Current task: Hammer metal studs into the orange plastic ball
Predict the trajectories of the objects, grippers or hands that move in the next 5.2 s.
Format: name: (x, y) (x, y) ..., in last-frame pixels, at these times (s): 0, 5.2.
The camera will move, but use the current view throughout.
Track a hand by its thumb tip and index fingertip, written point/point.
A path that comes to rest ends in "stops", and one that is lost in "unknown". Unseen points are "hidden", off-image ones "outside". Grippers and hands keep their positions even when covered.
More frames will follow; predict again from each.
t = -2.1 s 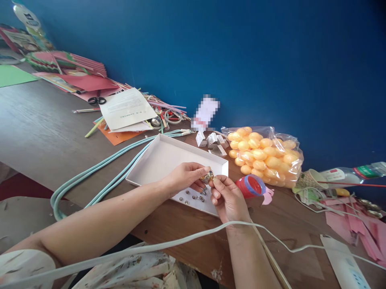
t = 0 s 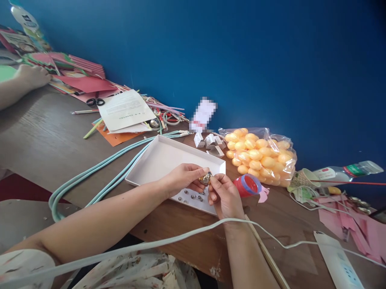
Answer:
hammer with wooden handle: (261, 243) (220, 226)
right hand: (213, 177)/(215, 180) (225, 244)/(213, 240)

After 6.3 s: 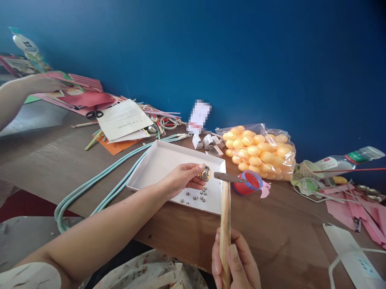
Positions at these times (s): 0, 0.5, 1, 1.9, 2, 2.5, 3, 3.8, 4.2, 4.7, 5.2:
orange ball covered with metal studs: (205, 173) (205, 173) (205, 173) (204, 172) (205, 173) (205, 174) (205, 175) (202, 169) (199, 164) (202, 169) (205, 172)
hammer with wooden handle: (226, 224) (225, 223) (222, 224) (217, 222) (220, 223) hidden hidden (288, 243) stops
left hand: (206, 165)/(207, 174) (206, 165)/(208, 174) (206, 164)/(207, 174) (207, 165)/(207, 174) (207, 165)/(208, 174) (206, 165)/(208, 175) (207, 167)/(208, 175) (204, 161)/(204, 168) (199, 157)/(200, 164) (202, 163)/(204, 168) (206, 170)/(208, 172)
right hand: (231, 241)/(219, 237) (229, 239)/(217, 235) (226, 237)/(215, 236) stops

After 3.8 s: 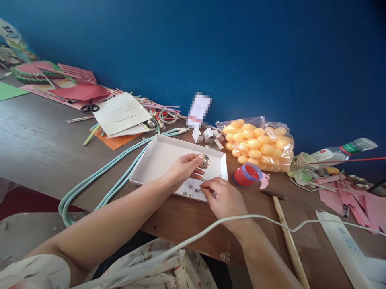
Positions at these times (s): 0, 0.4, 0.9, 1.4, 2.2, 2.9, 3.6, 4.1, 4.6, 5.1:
orange ball covered with metal studs: (204, 162) (201, 158) (204, 162) (207, 165) (207, 168) (208, 168) (211, 173) stops
small metal stud: hidden hidden (208, 177) (214, 178) (219, 178) (218, 179) (214, 177) stops
left hand: (206, 154)/(206, 161) (201, 151)/(202, 157) (204, 156)/(206, 161) (208, 163)/(210, 165) (210, 164)/(210, 168) (210, 163)/(211, 170) (216, 166)/(214, 176) stops
right hand: (206, 188)/(202, 189) (194, 186)/(191, 189) (213, 179)/(213, 179) (218, 177)/(217, 178) (223, 178)/(223, 178) (222, 178)/(220, 180) (218, 177)/(218, 176) stops

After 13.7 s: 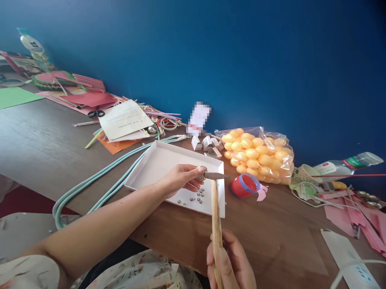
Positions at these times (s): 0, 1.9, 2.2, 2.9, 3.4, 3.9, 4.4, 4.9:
left hand: (206, 167)/(206, 178) (205, 166)/(204, 178) (206, 167)/(205, 179) (204, 167)/(205, 176) (205, 165)/(204, 175) (203, 163)/(203, 172) (200, 162)/(204, 171) (201, 165)/(204, 168)

